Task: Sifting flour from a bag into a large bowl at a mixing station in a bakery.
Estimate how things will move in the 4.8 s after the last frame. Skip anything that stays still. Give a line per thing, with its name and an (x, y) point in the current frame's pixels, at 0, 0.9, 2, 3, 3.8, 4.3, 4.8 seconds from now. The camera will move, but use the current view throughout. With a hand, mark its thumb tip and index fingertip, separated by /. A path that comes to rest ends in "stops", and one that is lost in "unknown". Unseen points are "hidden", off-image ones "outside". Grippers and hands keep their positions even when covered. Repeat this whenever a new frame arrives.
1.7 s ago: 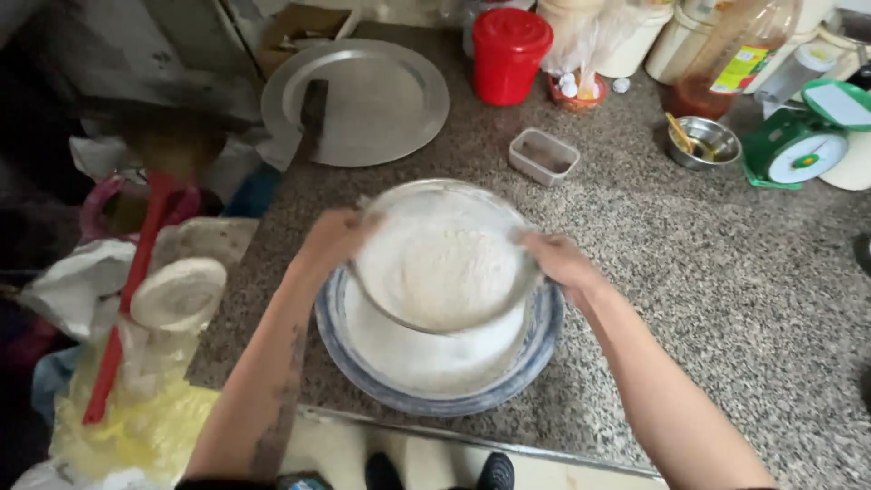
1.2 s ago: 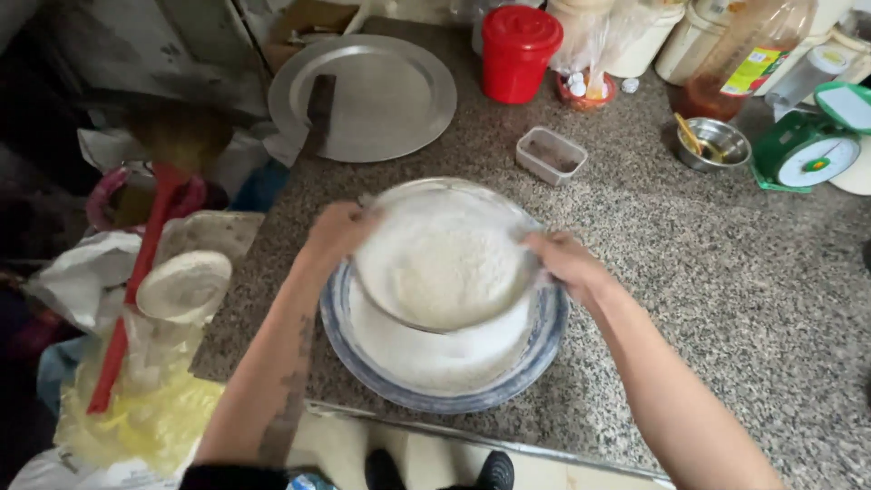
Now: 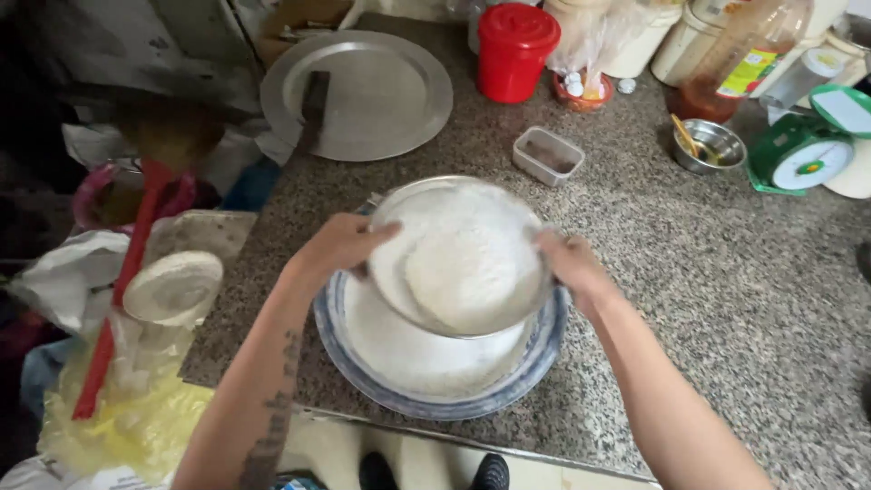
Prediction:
round metal mesh sieve: (457, 256) (443, 254) (461, 254) (462, 253) (450, 251) (458, 245) (485, 217)
left hand: (390, 220)/(373, 242) (381, 218)/(358, 219) (390, 219)/(377, 233) (387, 219)/(373, 243) (396, 211)/(376, 213) (385, 234)/(371, 218) (339, 239)/(336, 244)
right hand: (526, 235)/(523, 250) (500, 238)/(507, 248) (518, 227)/(523, 239) (515, 224)/(517, 236) (517, 227)/(513, 237) (523, 226)/(542, 231) (540, 252)/(555, 223)

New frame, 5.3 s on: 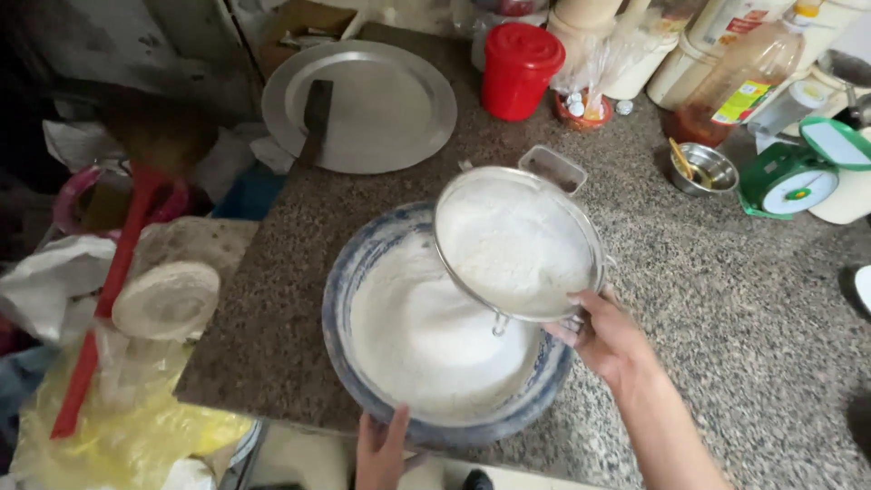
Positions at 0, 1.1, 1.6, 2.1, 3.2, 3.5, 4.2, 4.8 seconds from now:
round metal mesh sieve: (517, 244) (509, 276) (521, 258) (494, 278) (476, 288) (486, 289) stops
left hand: (402, 398)/(375, 401) (400, 421)/(384, 474) (368, 236)/(363, 229) (438, 252)/(413, 243) (392, 277)/(376, 261) (391, 252)/(389, 250) (399, 241)/(393, 241) (428, 242)/(405, 233)
right hand: (574, 294)/(574, 274) (570, 327)/(574, 284) (561, 311)/(591, 281) (547, 318)/(567, 288) (523, 328)/(553, 303) (536, 332)/(555, 302) (538, 318)/(559, 291) (538, 317)/(555, 296)

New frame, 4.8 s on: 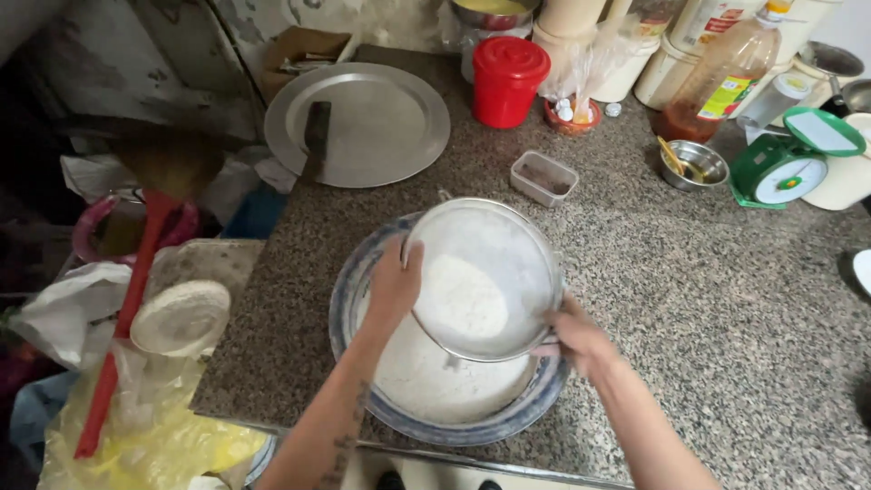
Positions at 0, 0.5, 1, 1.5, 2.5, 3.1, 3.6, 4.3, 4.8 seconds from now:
round metal mesh sieve: (482, 279) (472, 276) (475, 271) (471, 268) (458, 277) (474, 281) (491, 294) (474, 276) (449, 286)
left hand: (423, 244)/(403, 238) (396, 251)/(387, 254) (401, 246)/(389, 240) (403, 242)/(384, 242) (402, 251)/(381, 248) (408, 257)/(398, 259) (414, 269)/(407, 277) (401, 267)/(386, 272) (384, 273)/(363, 259)
right hand: (530, 308)/(547, 288) (528, 270)/(539, 291) (519, 261)/(527, 274) (530, 266)/(533, 280) (522, 279)/(528, 290) (536, 266)/(536, 284) (539, 271)/(546, 284) (527, 269)/(537, 279) (521, 283)/(520, 296)

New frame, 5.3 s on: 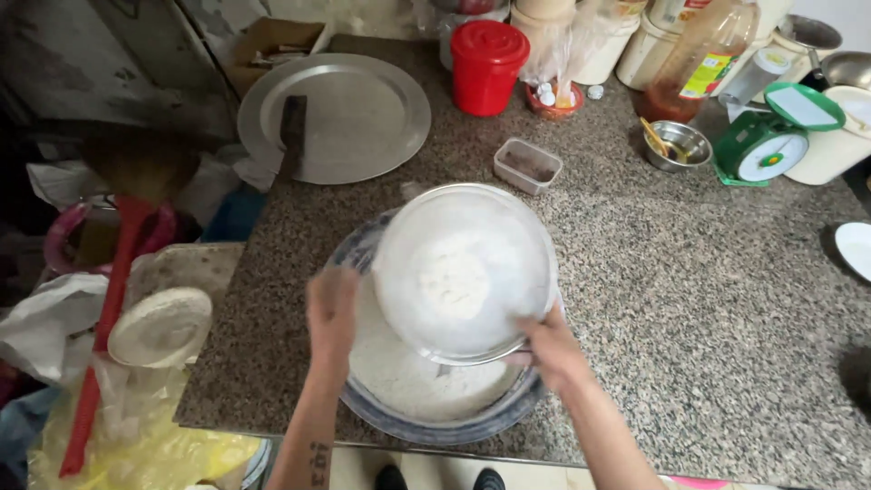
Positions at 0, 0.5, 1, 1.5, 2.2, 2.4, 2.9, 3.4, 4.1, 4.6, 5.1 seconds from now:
round metal mesh sieve: (465, 274) (472, 263) (478, 269) (501, 254) (474, 262) (483, 259) (455, 270) (464, 274) (464, 268) (457, 270) (450, 271)
left hand: (351, 274)/(344, 275) (388, 244)/(377, 244) (371, 245)/(372, 241) (347, 241)/(351, 231) (393, 240)/(382, 239) (436, 266)/(414, 235) (475, 314)/(453, 291) (480, 341)/(469, 331) (477, 338)/(459, 330) (451, 300)/(433, 277) (475, 326)/(468, 318)
right hand: (512, 312)/(533, 282) (521, 303)/(541, 275) (533, 295)/(552, 269) (543, 300)/(558, 276) (529, 298)/(539, 269) (538, 292)/(547, 261) (517, 298)/(523, 267) (522, 297)/(536, 266) (528, 291)/(533, 266) (518, 293)/(525, 268) (516, 295)/(520, 273)

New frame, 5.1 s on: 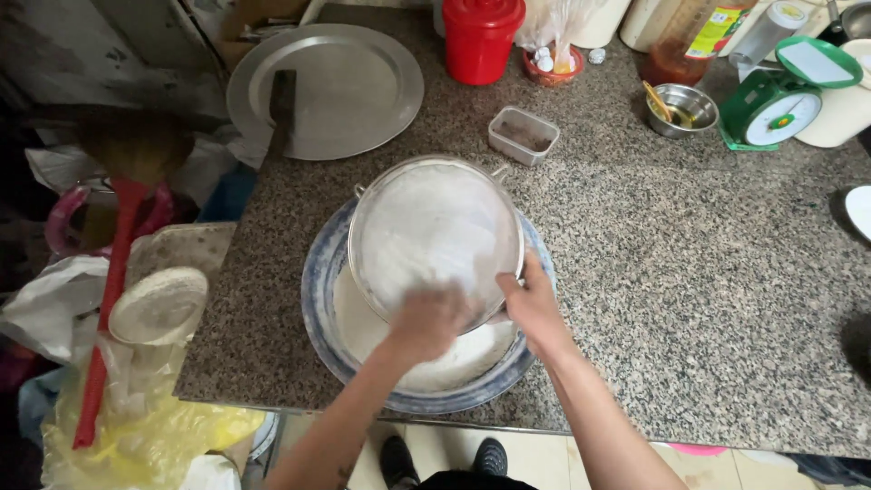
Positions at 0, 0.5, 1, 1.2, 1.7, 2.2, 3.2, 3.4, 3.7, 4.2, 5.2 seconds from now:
round metal mesh sieve: (435, 246) (451, 250) (444, 246) (442, 246) (438, 241) (442, 241) (439, 246) (442, 244) (466, 239) (500, 217) (467, 228)
left hand: (462, 302)/(456, 294) (466, 321)/(453, 314) (438, 312)/(428, 289) (452, 318)/(439, 312) (470, 291)/(455, 269) (447, 297)/(428, 280) (447, 301)/(435, 301) (428, 279)/(423, 275) (438, 271)/(446, 242) (357, 206)/(353, 205) (388, 211)/(371, 216)
right hand: (502, 269)/(507, 247) (511, 267)/(514, 247) (504, 270)/(508, 247) (499, 269)/(504, 245) (501, 265)/(504, 243) (507, 267)/(507, 242) (498, 268)/(512, 241) (502, 272)/(512, 246) (521, 266)/(529, 243) (538, 269)/(552, 248) (515, 264)/(536, 239)

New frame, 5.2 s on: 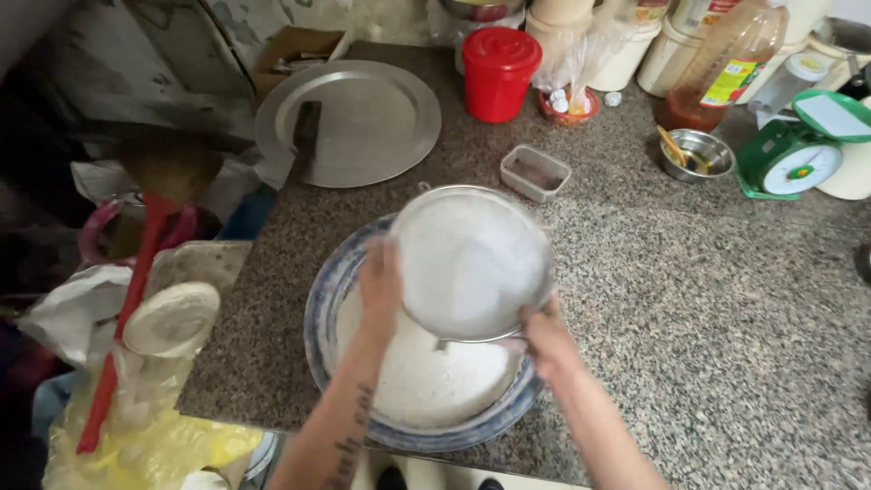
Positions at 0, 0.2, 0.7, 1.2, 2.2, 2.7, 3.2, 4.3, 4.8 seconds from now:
round metal mesh sieve: (470, 263) (478, 251) (457, 277) (351, 201) (386, 117) (389, 119) (393, 110) stops
large blue bowl of flour: (427, 331) (427, 331) (427, 331) (435, 333) hidden hidden (431, 275) hidden hidden
round metal tray: (348, 124) (348, 124) (348, 124) (348, 124) (348, 124) (348, 124) (348, 124) (339, 120) (329, 110)
left hand: (396, 241)/(379, 244) (357, 252)/(346, 253) (406, 287)/(379, 267) (300, 232)/(297, 227) (353, 115)/(344, 123) (356, 119)/(351, 134) (241, 199)/(245, 203) (323, 161)/(322, 171) (303, 138)/(304, 136)
right hand: (516, 301)/(539, 277) (523, 300)/(544, 270) (520, 308)/(542, 279) (520, 380)/(525, 373) unknown

